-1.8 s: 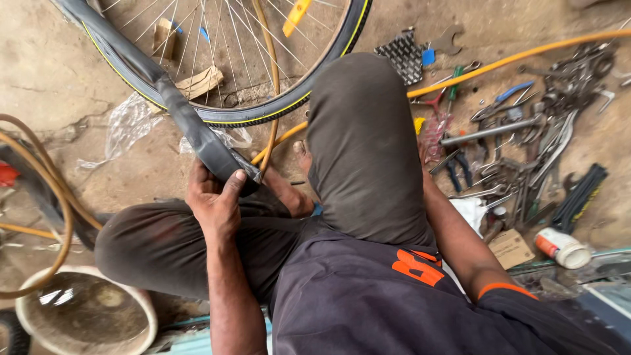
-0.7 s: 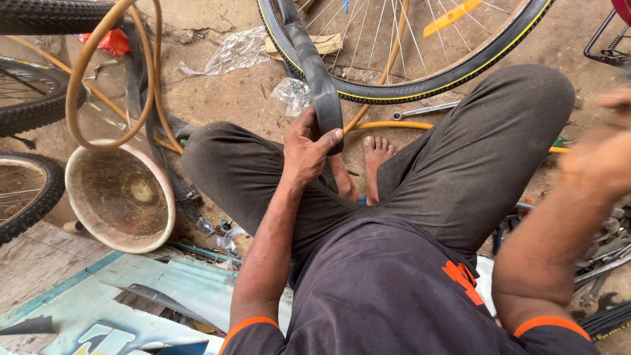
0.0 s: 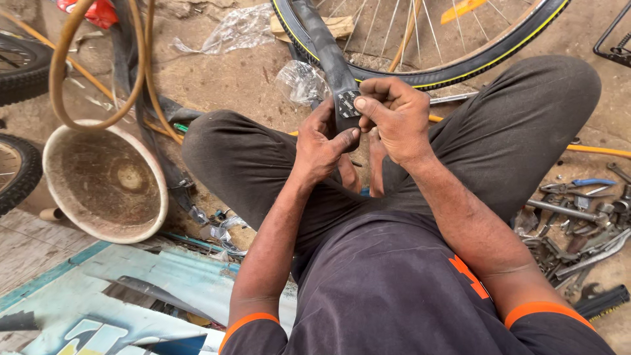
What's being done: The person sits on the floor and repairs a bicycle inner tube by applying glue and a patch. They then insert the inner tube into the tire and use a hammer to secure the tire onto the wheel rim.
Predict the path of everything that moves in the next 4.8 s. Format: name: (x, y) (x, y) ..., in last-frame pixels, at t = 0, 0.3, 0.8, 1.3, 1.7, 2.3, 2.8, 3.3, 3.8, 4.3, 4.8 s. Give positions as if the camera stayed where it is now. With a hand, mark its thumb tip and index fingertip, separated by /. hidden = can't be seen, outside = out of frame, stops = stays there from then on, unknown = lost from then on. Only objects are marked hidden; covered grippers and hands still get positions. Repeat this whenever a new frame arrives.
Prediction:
black rubber inner tube: (333, 64) (334, 63) (340, 60) (338, 61) (344, 65) (362, 50) (371, 52) (366, 57) (336, 64) (325, 64) (318, 68)
red and yellow glue tube: (512, 180) (512, 180) (512, 180) (512, 180) (512, 180) (512, 180) (512, 180) (535, 165) (438, 98) (391, 105) (381, 116)
left hand: (357, 132)/(350, 95) (358, 135)/(352, 97) (360, 136)/(352, 94) (360, 135)/(353, 95) (363, 137)/(354, 95) (373, 120)/(365, 87) (378, 112)/(369, 76) (380, 118)/(371, 85) (365, 133)/(354, 101) (359, 126)/(342, 93) (348, 111)/(339, 102)
right hand: (359, 101)/(361, 90) (357, 101)/(362, 83) (360, 104)/(356, 84) (360, 103)/(356, 87) (377, 91)/(373, 88) (513, 155)/(512, 159) (529, 136)/(535, 132) (533, 161)/(534, 152) (449, 100)/(471, 74) (406, 91)/(414, 80) (396, 109)/(400, 100)

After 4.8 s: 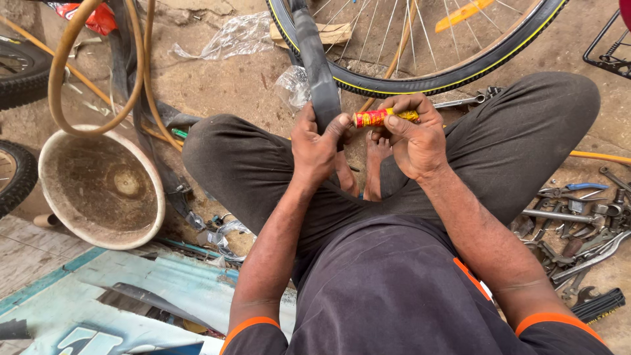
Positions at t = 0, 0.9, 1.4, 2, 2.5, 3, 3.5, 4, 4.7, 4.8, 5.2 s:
black rubber inner tube: (317, 74) (319, 72) (323, 69) (326, 69) (325, 68) (328, 68) (329, 67) (328, 67) (314, 70) (314, 69) (321, 72)
red and yellow glue tube: (383, 117) (383, 111) (385, 108) (368, 79) (366, 73) (366, 68) (368, 66) (365, 90) (387, 113) (387, 119) (385, 134)
left hand: (346, 116)/(338, 107) (350, 124)/(336, 96) (353, 121)/(342, 104) (360, 129)/(348, 97) (361, 130)/(348, 96) (363, 131)/(349, 93) (364, 131)/(350, 92) (362, 130)/(348, 95) (345, 118)/(335, 98) (345, 119)/(335, 99) (354, 120)/(343, 99)
right hand: (393, 115)/(397, 106) (395, 107)/(395, 96) (400, 100)/(396, 90) (365, 82)/(377, 55) (363, 73)/(378, 53) (361, 67)/(377, 49) (361, 61)/(378, 47) (358, 91)/(374, 70) (388, 118)/(398, 100) (381, 128)/(392, 109) (394, 120)/(379, 120)

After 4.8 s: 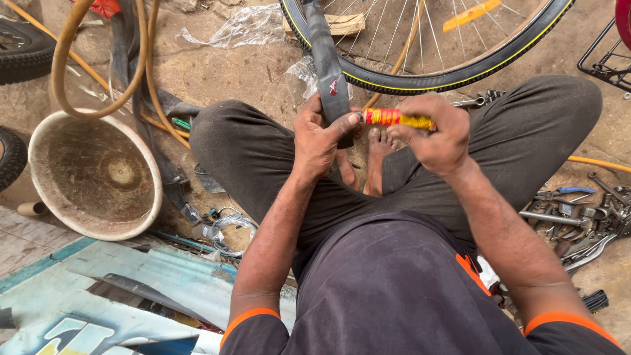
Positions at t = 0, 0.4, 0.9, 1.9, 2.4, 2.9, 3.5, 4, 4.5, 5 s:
black rubber inner tube: (327, 65) (333, 68) (329, 65) (333, 69) (335, 73) (334, 68) (328, 87) (321, 99) stops
red and yellow glue tube: (397, 118) (391, 135) (385, 135) (391, 141) (391, 151) (388, 136) (391, 121) (393, 109) stops
left hand: (354, 117)/(345, 97) (363, 119)/(353, 97) (356, 117)/(348, 103) (361, 122)/(354, 104) (363, 124)/(357, 108) (365, 120)/(354, 108) (354, 140)/(342, 110) (351, 160)/(337, 126) (351, 161)/(339, 128) (351, 162)/(338, 131)
right hand: (391, 127)/(403, 109) (401, 121)/(386, 121) (399, 125)/(383, 124) (403, 119)/(384, 127) (400, 126)/(379, 138) (382, 146)/(392, 126) (388, 134)/(367, 112) (359, 147)/(332, 131) (356, 149)/(330, 131) (355, 157)/(331, 133)

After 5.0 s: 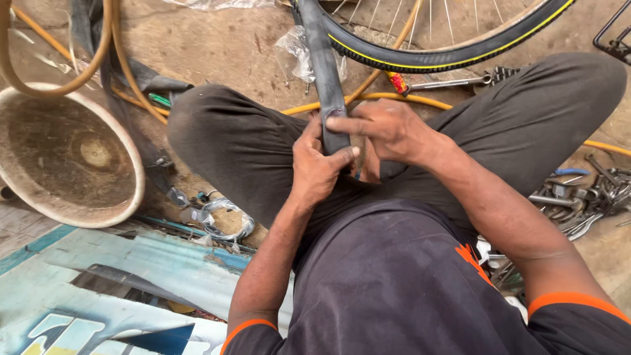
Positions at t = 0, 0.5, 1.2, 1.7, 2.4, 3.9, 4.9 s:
black rubber inner tube: (326, 77) (330, 77) (340, 79) (340, 75) (333, 79) (358, 66) (300, 97)
left hand: (357, 152)/(345, 117) (359, 152)/(349, 121) (365, 154)/(353, 115) (362, 150)/(351, 113) (357, 144)/(346, 117) (375, 142)/(362, 110) (365, 253)/(345, 158)
right hand: (361, 145)/(338, 120) (360, 153)/(335, 123) (364, 152)/(339, 122) (364, 147)/(343, 125) (363, 148)/(348, 123) (516, 121)/(542, 113) (502, 73)/(512, 60)

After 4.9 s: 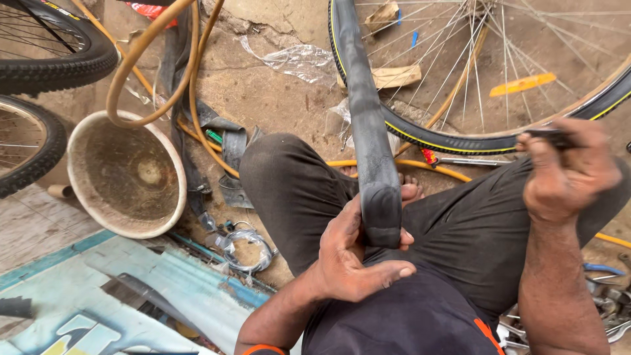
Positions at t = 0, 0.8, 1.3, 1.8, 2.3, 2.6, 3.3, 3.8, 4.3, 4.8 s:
black rubber inner tube: (369, 133) (363, 120) (360, 115) (360, 114) (364, 116) (364, 115) (368, 117) (369, 115) (365, 113) (357, 111)
small black and blue repair patch: (548, 137) (404, 163) (407, 161) (400, 163) (401, 160) (403, 160) (405, 151) (405, 153) (408, 158) (402, 153)
left hand: (411, 271)/(399, 187) (399, 172)/(380, 129) (395, 164)/(380, 131) (394, 162)/(380, 132) (394, 162)/(386, 139) (395, 164)/(387, 140) (404, 165)/(393, 144) (400, 162)/(391, 142) (393, 159)/(386, 145) (387, 155)/(379, 139)
right hand: (540, 134)/(549, 124) (414, 167)/(408, 159) (419, 161)/(423, 141) (403, 173)/(414, 152) (405, 171)/(412, 155) (411, 163)/(415, 155) (414, 163)/(420, 141) (412, 163)/(418, 140) (434, 147)/(443, 133) (479, 132)/(490, 113)

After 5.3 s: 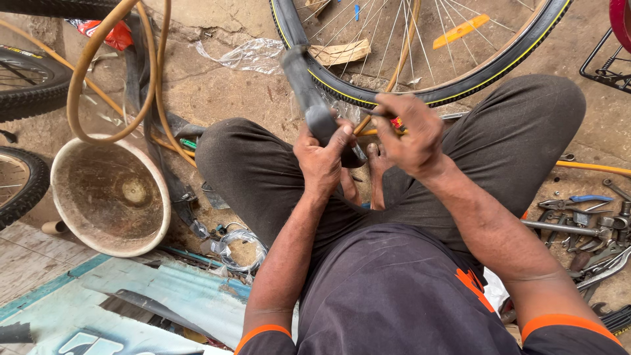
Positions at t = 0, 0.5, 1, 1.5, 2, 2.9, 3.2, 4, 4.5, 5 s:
right hand: (373, 118)/(377, 98) (364, 132)/(366, 114) (366, 128)/(366, 111) (369, 123)/(366, 110) (367, 124)/(366, 110) (363, 124)/(364, 113) (364, 123)/(363, 112) (364, 124)/(362, 110) (363, 123)/(363, 111) (360, 121)/(360, 108)

